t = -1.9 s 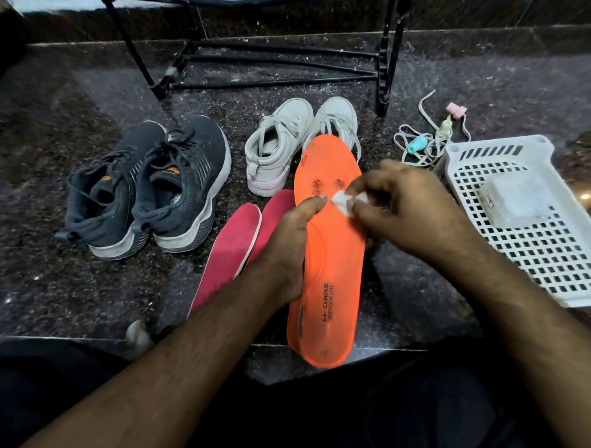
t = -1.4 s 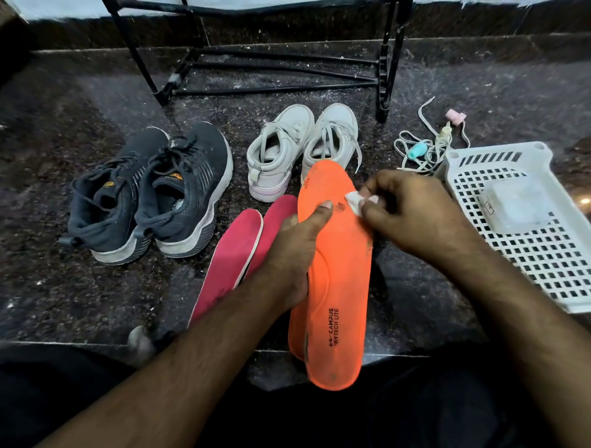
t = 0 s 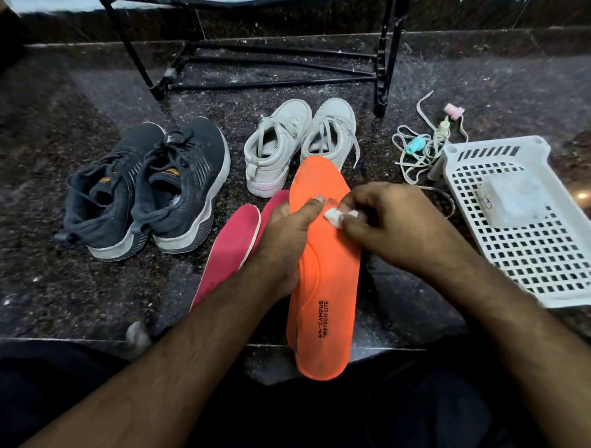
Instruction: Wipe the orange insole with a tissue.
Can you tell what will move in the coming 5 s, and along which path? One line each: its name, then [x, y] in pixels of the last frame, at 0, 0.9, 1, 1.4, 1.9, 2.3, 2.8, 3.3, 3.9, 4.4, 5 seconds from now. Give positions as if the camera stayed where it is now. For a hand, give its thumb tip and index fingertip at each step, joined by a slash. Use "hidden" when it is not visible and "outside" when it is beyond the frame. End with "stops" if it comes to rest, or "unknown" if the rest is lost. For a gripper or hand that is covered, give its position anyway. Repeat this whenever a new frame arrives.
orange insole: [325, 266] [321, 265] [314, 267] [314, 264] [315, 246] [318, 218] [307, 198] [289, 195] [269, 184] [324, 216] [369, 237]
white tissue: [337, 216] [319, 228] [304, 247] [306, 236] [327, 221] [327, 208] [329, 214] [321, 232] [340, 232] [377, 207] [419, 207]
left hand: [325, 200]/[325, 203] [310, 193]/[314, 194] [305, 195]/[308, 196] [303, 192]/[306, 198] [291, 175]/[294, 181] [301, 176]/[346, 190] [283, 168]/[345, 186] [258, 166]/[316, 174] [238, 159]/[292, 172] [308, 188]/[320, 189] [359, 206]/[366, 197]
right hand: [342, 217]/[343, 214] [326, 232]/[323, 228] [311, 252]/[308, 249] [310, 240]/[310, 234] [327, 221]/[327, 215] [329, 213]/[329, 205] [329, 217]/[332, 214] [322, 232]/[324, 228] [341, 232]/[342, 228] [373, 206]/[380, 203] [417, 207]/[405, 204]

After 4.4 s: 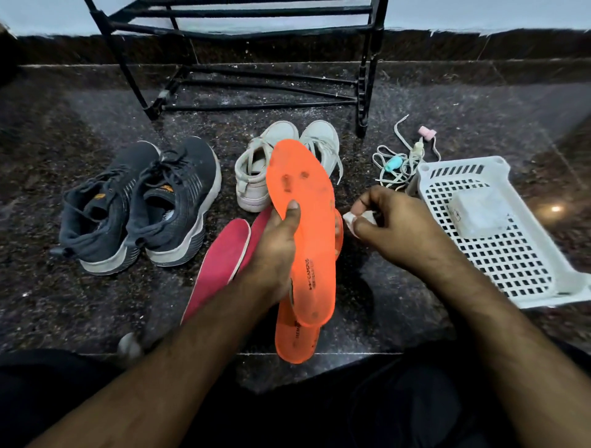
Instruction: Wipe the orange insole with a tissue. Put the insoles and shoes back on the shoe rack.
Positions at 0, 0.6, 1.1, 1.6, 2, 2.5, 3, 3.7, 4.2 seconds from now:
orange insole: [308, 229] [348, 248] [381, 261] [379, 261] [387, 277] stops
white tissue: [356, 221] [393, 220] [401, 222] [408, 225] [413, 226] [435, 231] [463, 211] [478, 206] [480, 181]
left hand: [294, 203]/[305, 204] [340, 220]/[347, 212] [373, 247]/[366, 229] [366, 266]/[357, 246] [390, 237]/[395, 222] [420, 225]/[424, 221] [476, 210]/[463, 201] [479, 212]/[473, 216] [485, 181]/[468, 192]
right hand: [352, 220]/[358, 217] [391, 221]/[381, 218] [396, 264]/[403, 271] [405, 246]/[409, 246] [396, 233]/[402, 215] [411, 250]/[424, 207] [478, 208]/[461, 207] [500, 187]/[499, 193] [483, 185]/[490, 176]

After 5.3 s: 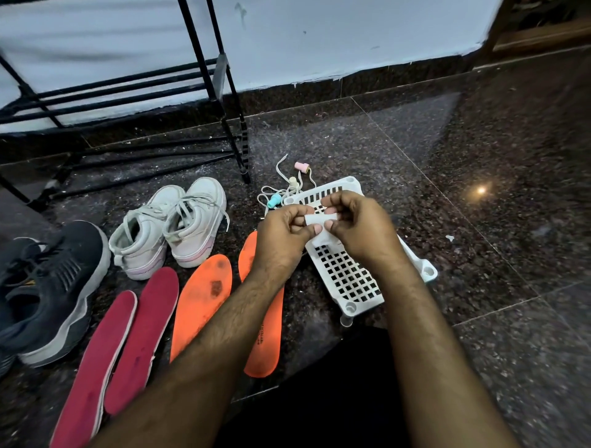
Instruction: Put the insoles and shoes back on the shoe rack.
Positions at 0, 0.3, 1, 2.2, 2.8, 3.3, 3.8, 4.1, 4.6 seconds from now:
orange insole: [270, 307] [270, 307] [270, 307] [270, 307] [270, 307] [250, 299] [215, 287] [150, 229] [46, 52]
orange insole: [197, 309] [197, 309] [197, 309] [197, 309] [197, 309] [194, 329] [149, 318] [55, 268] outside
white tissue: [320, 219] [331, 209] [334, 220] hidden hidden hidden hidden hidden hidden
left hand: [319, 227]/[315, 213] [324, 209]/[322, 218] [332, 215]/[324, 211] [209, 314]/[205, 304] [216, 345]/[170, 329] [211, 346]/[172, 336] [169, 344]/[117, 317] [85, 291]/[20, 276] [0, 126]/outside
right hand: [326, 224]/[322, 206] [339, 197]/[339, 198] [336, 220]/[342, 220] [232, 310]/[246, 283] [232, 329]/[258, 291] [233, 330]/[255, 286] [206, 334]/[231, 278] [145, 279]/[178, 213] [53, 124]/[89, 87]

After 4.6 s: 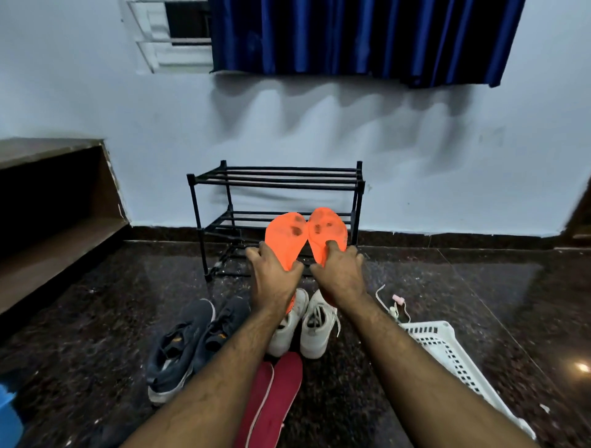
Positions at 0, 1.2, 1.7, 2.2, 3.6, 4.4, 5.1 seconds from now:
orange insole: [328, 239] [330, 220] [333, 229] stops
orange insole: [285, 250] [307, 221] [301, 231] stops
pink insole with white edge: [256, 402] hidden hidden [255, 393] [266, 372] [252, 238] [253, 213]
pink insole: [279, 397] [279, 397] [279, 397] [282, 388] [300, 371] [288, 242] [276, 215]
left hand: [297, 263]/[271, 253] [306, 222]/[292, 216] [286, 288]/[278, 282] [248, 409]/[232, 394] [274, 410]/[249, 388] [255, 259]/[240, 253] [251, 228]/[247, 222]
right hand: [315, 266]/[329, 250] [318, 235]/[331, 228] [299, 287]/[309, 281] [274, 410]/[282, 396] [291, 419]/[306, 388] [281, 272]/[289, 258] [273, 230]/[278, 223]

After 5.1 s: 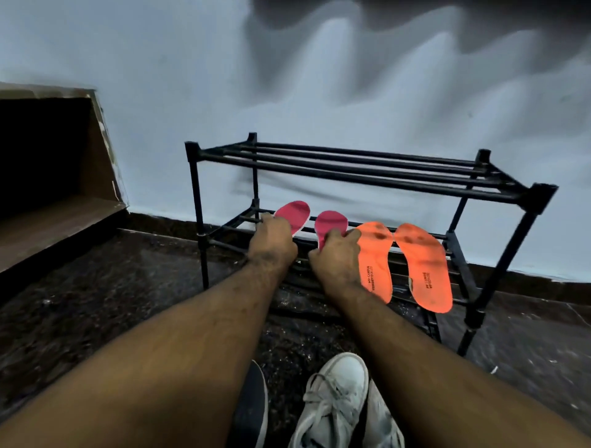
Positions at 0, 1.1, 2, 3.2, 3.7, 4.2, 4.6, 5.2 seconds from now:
pink insole with white edge: [290, 219] [284, 244] stops
pink insole: [330, 227] [327, 248] stops
white sneaker: [331, 406] [331, 406] [330, 415] [345, 318] [411, 161] [417, 97] [405, 137] [386, 146]
white sneaker: [381, 425] [381, 425] [394, 426] [471, 355] [558, 190] [478, 137] [454, 155] [461, 151]
left hand: [282, 243]/[277, 230] [281, 409]/[259, 384] outside outside [568, 358]/[541, 258] [519, 42]/[466, 103] [426, 107]/[443, 111] [457, 159]/[452, 91]
right hand: [321, 253]/[330, 240] [322, 429]/[344, 394] outside outside outside [552, 179]/[539, 134] [507, 137]/[497, 121] [519, 206]/[513, 117]

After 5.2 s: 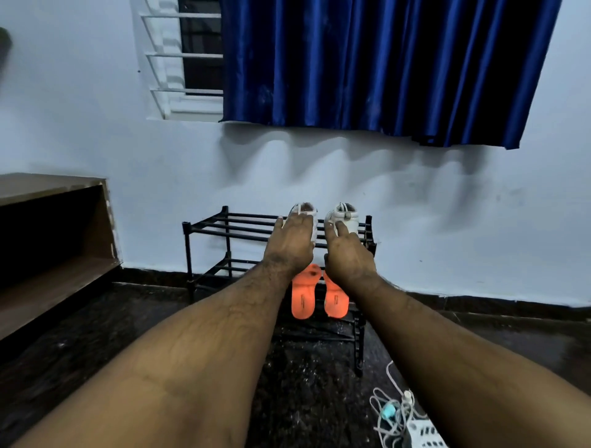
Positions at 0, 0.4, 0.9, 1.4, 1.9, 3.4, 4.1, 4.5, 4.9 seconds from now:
dark grey running shoe: [138, 447] [138, 447] [138, 447] [131, 433] [129, 440] [189, 213] [229, 212] [218, 210] [218, 210]
dark grey running shoe: [196, 441] [196, 441] [196, 441] [195, 426] [200, 426] [247, 218] [256, 215] stops
left hand: [311, 240]/[309, 212] [241, 296]/[237, 270] [143, 437]/[144, 409] outside outside [205, 245]/[210, 237] [232, 209]/[230, 207] [213, 214]/[224, 199] [236, 244]/[250, 226]
right hand: [336, 258]/[331, 222] [277, 300]/[283, 268] [183, 445]/[196, 404] outside outside [252, 250]/[243, 237] [266, 232]/[259, 201] [277, 234]/[265, 201] [279, 254]/[281, 227]

